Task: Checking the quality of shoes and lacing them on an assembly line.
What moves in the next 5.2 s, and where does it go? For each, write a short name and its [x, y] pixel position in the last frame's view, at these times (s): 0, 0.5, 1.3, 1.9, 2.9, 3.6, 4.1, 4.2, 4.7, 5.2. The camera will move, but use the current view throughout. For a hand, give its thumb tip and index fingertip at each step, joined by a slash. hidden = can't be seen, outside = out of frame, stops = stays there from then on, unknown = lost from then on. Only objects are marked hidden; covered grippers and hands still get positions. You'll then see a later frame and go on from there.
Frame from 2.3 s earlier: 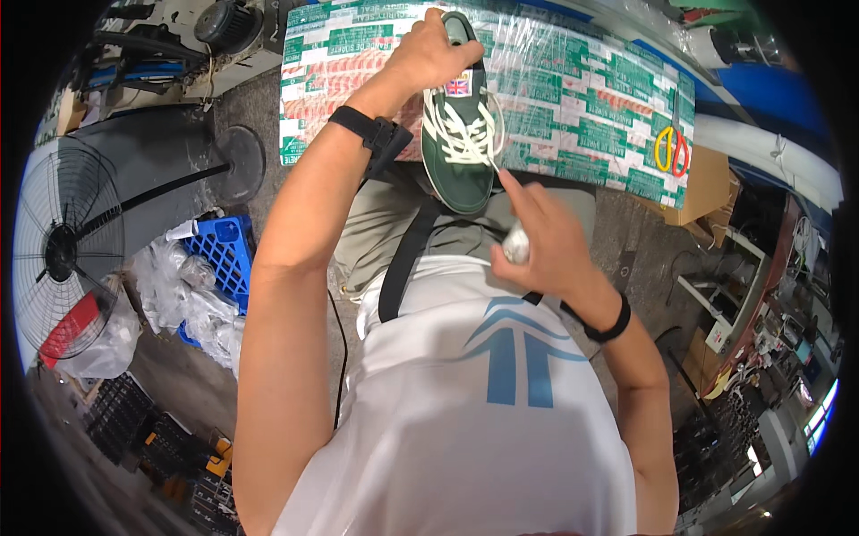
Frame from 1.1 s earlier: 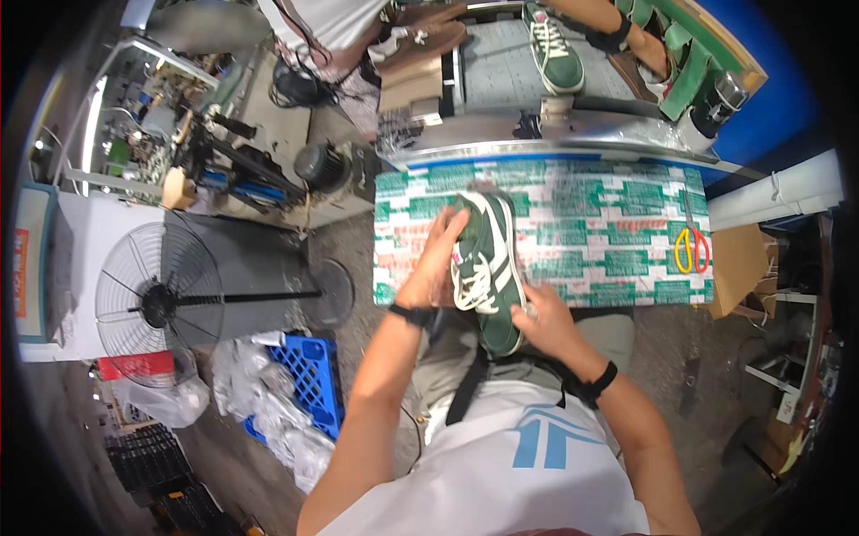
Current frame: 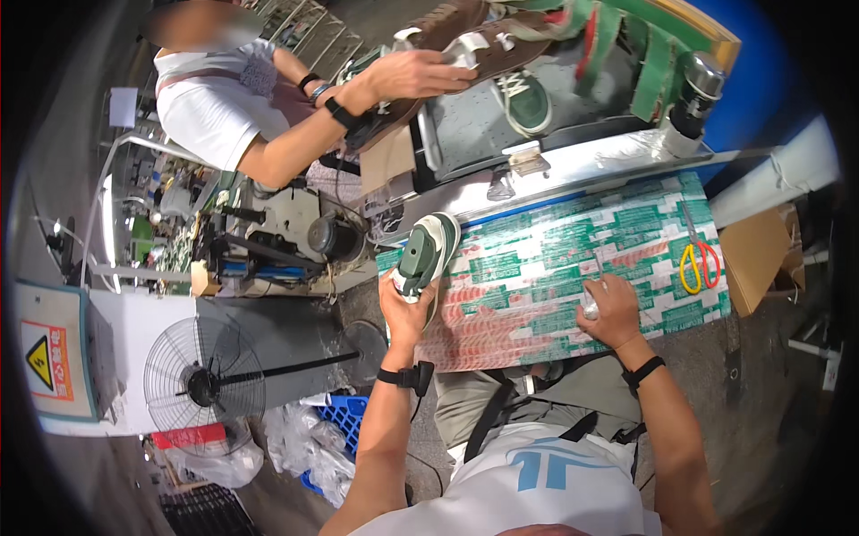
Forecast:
green sneaker with white laces: [424, 261] [395, 169] [376, 162] stops
green sneaker with white laces: [521, 99] [521, 99] [517, 88] [518, 162] [505, 331] stops
lacing hook tool with white wrapped handle: [589, 304] [590, 306] [584, 318] [589, 310] [555, 375] [525, 352] [532, 371] [533, 358] [564, 396] [541, 370]
left hand: [433, 283]/[407, 272] [385, 194]/[364, 169] [521, 72]/[505, 80] [502, 165]/[501, 151] [442, 292]/[469, 276] [516, 289]/[502, 243] [518, 295]/[503, 243] stops
right hand: [583, 307]/[588, 284] [584, 308]/[589, 285] [578, 317]/[585, 296] [582, 310]/[589, 290] [543, 387]/[543, 338] [509, 368]/[505, 319] [513, 380]/[516, 328] [521, 366]/[524, 312] [559, 404]/[552, 348] [532, 381]/[522, 327]

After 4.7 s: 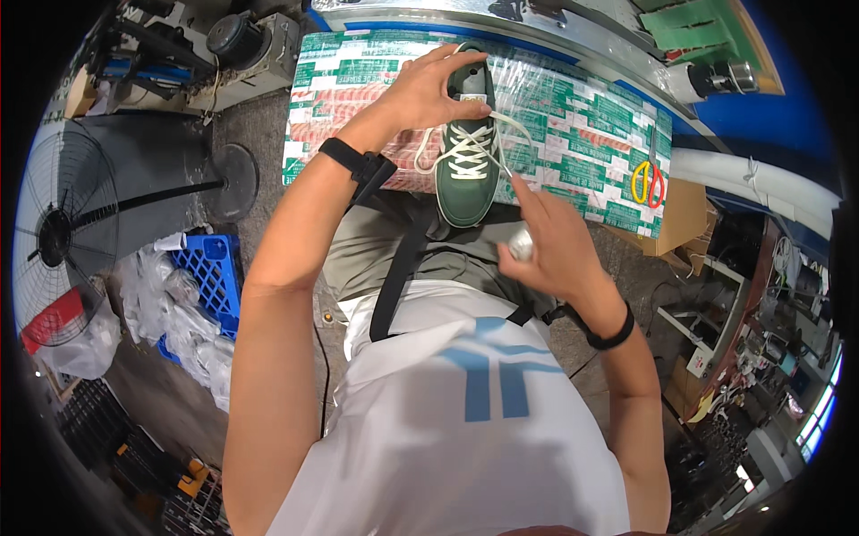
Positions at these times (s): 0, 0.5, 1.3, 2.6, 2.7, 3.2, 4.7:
green sneaker with white laces: [467, 138] [464, 140] [466, 138] [467, 141] [467, 140] [449, 131] outside
lacing hook tool with white wrapped handle: [519, 241] [495, 203] [482, 199] [494, 231] [496, 226] [483, 183] [516, 160]
left hand: [484, 114]/[483, 57] [488, 116]/[487, 55] [496, 119]/[487, 55] [490, 117]/[484, 54] [489, 120]/[483, 54] [444, 130]/[423, 105] outside
right hand: [508, 250]/[520, 181] [477, 215]/[488, 146] [469, 207]/[482, 143] [471, 230]/[487, 164] [480, 232]/[501, 171] [469, 181]/[489, 146] [511, 156]/[527, 145]

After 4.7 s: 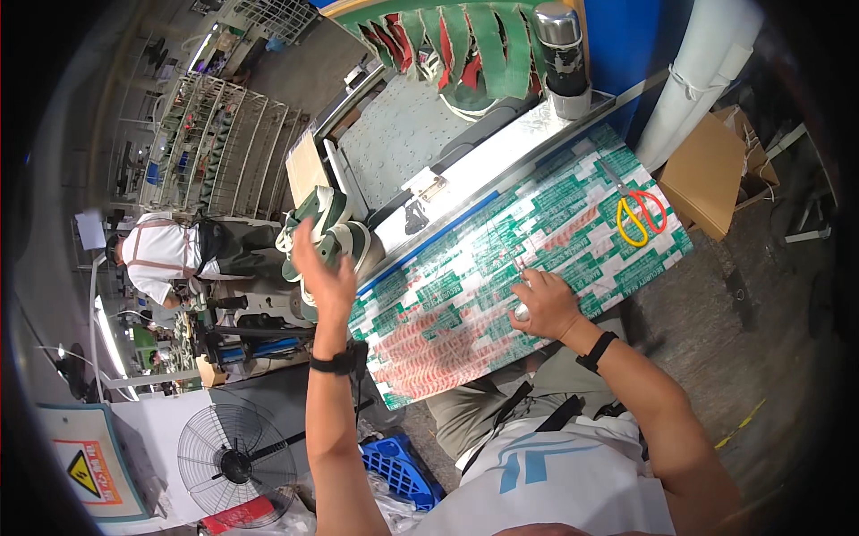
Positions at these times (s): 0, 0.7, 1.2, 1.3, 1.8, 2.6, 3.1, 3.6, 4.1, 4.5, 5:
green sneaker with white laces: [460, 88] [456, 95] [444, 99] [454, 111] [459, 346] [448, 370] [468, 342] [474, 344] stops
lacing hook tool with white wrapped handle: [521, 310] [512, 326] [518, 321] [524, 315] [551, 288] [494, 382] [472, 395] [498, 418] [546, 406] [499, 391] [497, 409]
left hand: [341, 256]/[317, 219] [451, 78]/[427, 82] [418, 91]/[427, 104] [423, 123]/[440, 138] [480, 341]/[450, 329] [437, 323]/[437, 315] [467, 304]/[448, 265] [477, 293]/[449, 253] [464, 286]/[442, 263] [465, 284]/[439, 266] [465, 280]/[435, 268]
right hand: [515, 309]/[520, 291] [506, 329]/[514, 303] [511, 327]/[517, 305] [514, 320]/[516, 291] [533, 297]/[536, 267] [493, 384]/[465, 342] [459, 411]/[456, 365] [490, 426]/[472, 378] [543, 411]/[515, 361] [500, 400]/[473, 353] [484, 422]/[471, 374]

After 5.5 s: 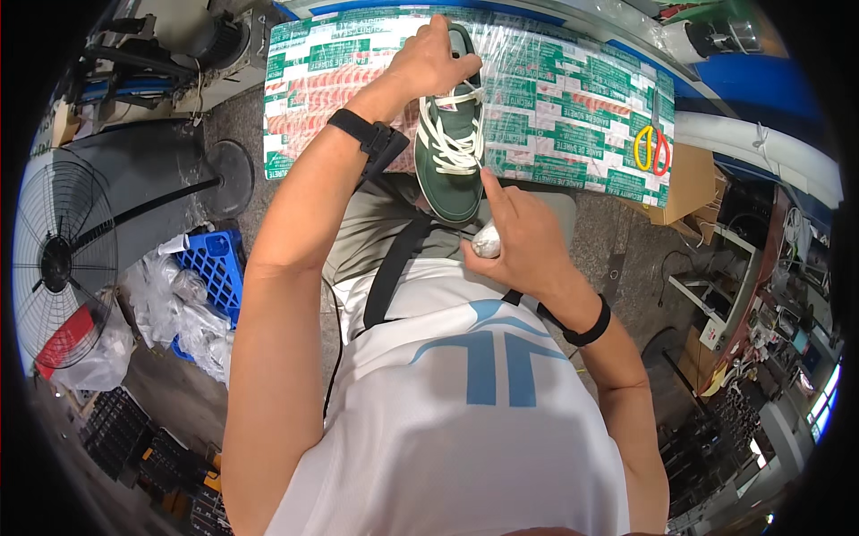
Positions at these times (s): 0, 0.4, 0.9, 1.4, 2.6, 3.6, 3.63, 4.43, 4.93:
green sneaker with white laces: [450, 127] [430, 122] [351, 85] outside outside stops
green sneaker with white laces: hidden outside outside outside outside [426, 112] [427, 111] [438, 106] [434, 114]
lacing hook tool with white wrapped handle: [487, 237] [472, 167] [483, 142] [510, 145] [508, 138] [447, 167] [445, 166] [394, 234] [485, 214]
left hand: [475, 63]/[439, 30] [411, 53]/[413, 50] [347, 81]/[321, 71] outside [448, 32]/outside [353, 76]/[356, 86] [348, 69]/[349, 79] [449, 51]/[424, 12] [451, 47]/[418, 20]
right hand: [473, 247]/[489, 173] [456, 163]/[473, 131] [467, 144]/[488, 99] [498, 142]/[515, 114] [495, 140]/[512, 110] [429, 176]/[431, 101] [428, 176]/[431, 101] [381, 248]/[366, 185] [468, 222]/[476, 150]

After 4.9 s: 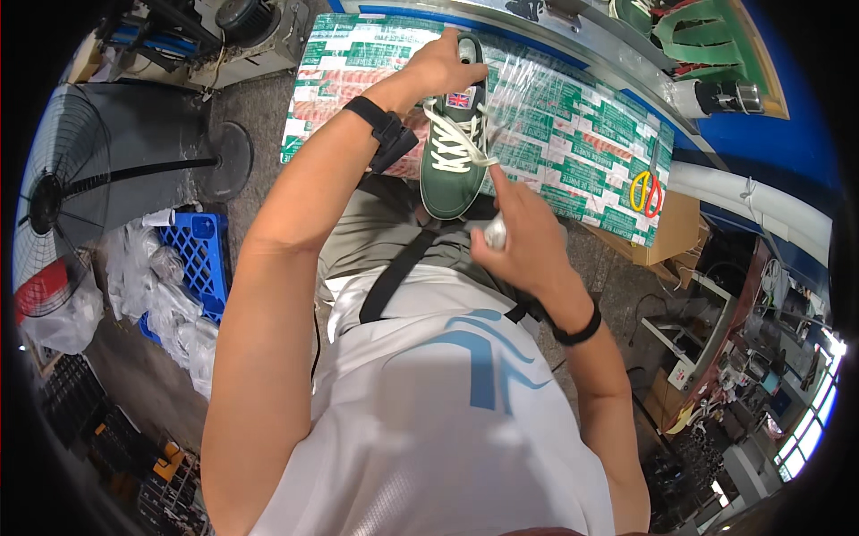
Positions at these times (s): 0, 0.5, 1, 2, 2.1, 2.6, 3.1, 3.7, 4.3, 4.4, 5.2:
green sneaker with white laces: [455, 131] [454, 129] [454, 133] [456, 131] [454, 131] [448, 128] [392, 102] outside outside stops
green sneaker with white laces: outside outside outside outside outside outside outside outside outside outside [449, 84]
lacing hook tool with white wrapped handle: [495, 229] [475, 192] [470, 186] [471, 214] [472, 195] [504, 158] [477, 160] [512, 165] [504, 167] [506, 167] [524, 156]
left hand: [484, 71]/[457, 40] [484, 71]/[450, 41] [486, 72]/[450, 40] [486, 72]/[448, 39] [484, 71]/[448, 37] [473, 67]/[455, 45] [395, 98]/[378, 81] outside outside outside [480, 105]/[447, 65]
right hand: [478, 235]/[497, 169] [454, 197]/[478, 126] [450, 188]/[475, 125] [444, 218]/[455, 152] [454, 198]/[474, 131] [489, 158]/[521, 127] [459, 164]/[474, 125] [503, 162]/[523, 136] [499, 162]/[513, 143] [501, 161]/[513, 143] [511, 150]/[535, 126]

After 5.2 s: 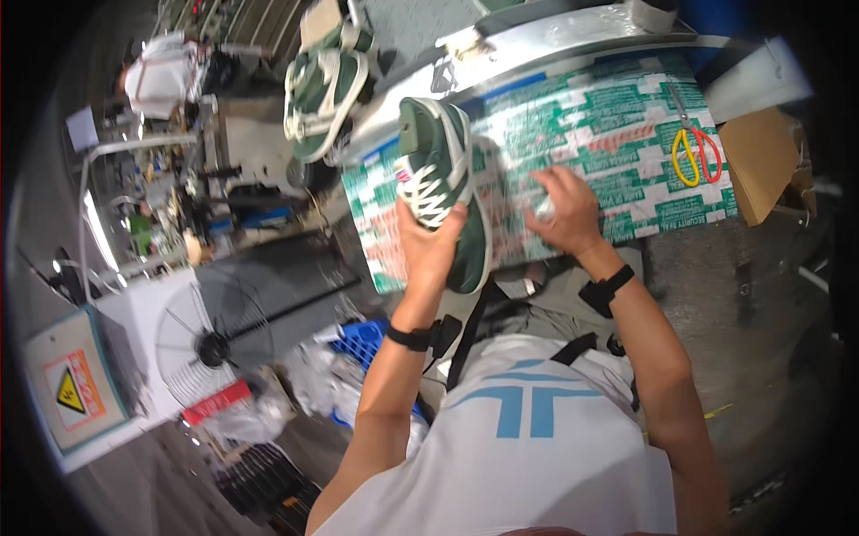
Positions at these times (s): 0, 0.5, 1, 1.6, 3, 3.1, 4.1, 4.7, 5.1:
green sneaker with white laces: [443, 190] [484, 202] [471, 214] [473, 210] [496, 197] [497, 197] [494, 190] [496, 195] [489, 201]
lacing hook tool with white wrapped handle: [544, 208] [541, 240] [513, 263] [567, 254] [493, 244] [493, 238] [494, 322] [497, 248] [563, 310]
left hand: [460, 205]/[424, 185] [472, 232]/[469, 232] [422, 233]/[429, 234] [501, 257]/[489, 257] [473, 151]/[445, 112] [472, 151]/[445, 112] [471, 152]/[446, 110] [485, 146]/[455, 124] [469, 148]/[459, 130]
right hand: [532, 208]/[536, 174] [523, 252]/[533, 192] [499, 277]/[493, 213] [551, 269]/[553, 216] [475, 259]/[469, 203] [470, 259]/[469, 203] [479, 338]/[460, 278] [488, 254]/[482, 195] [545, 318]/[529, 250]

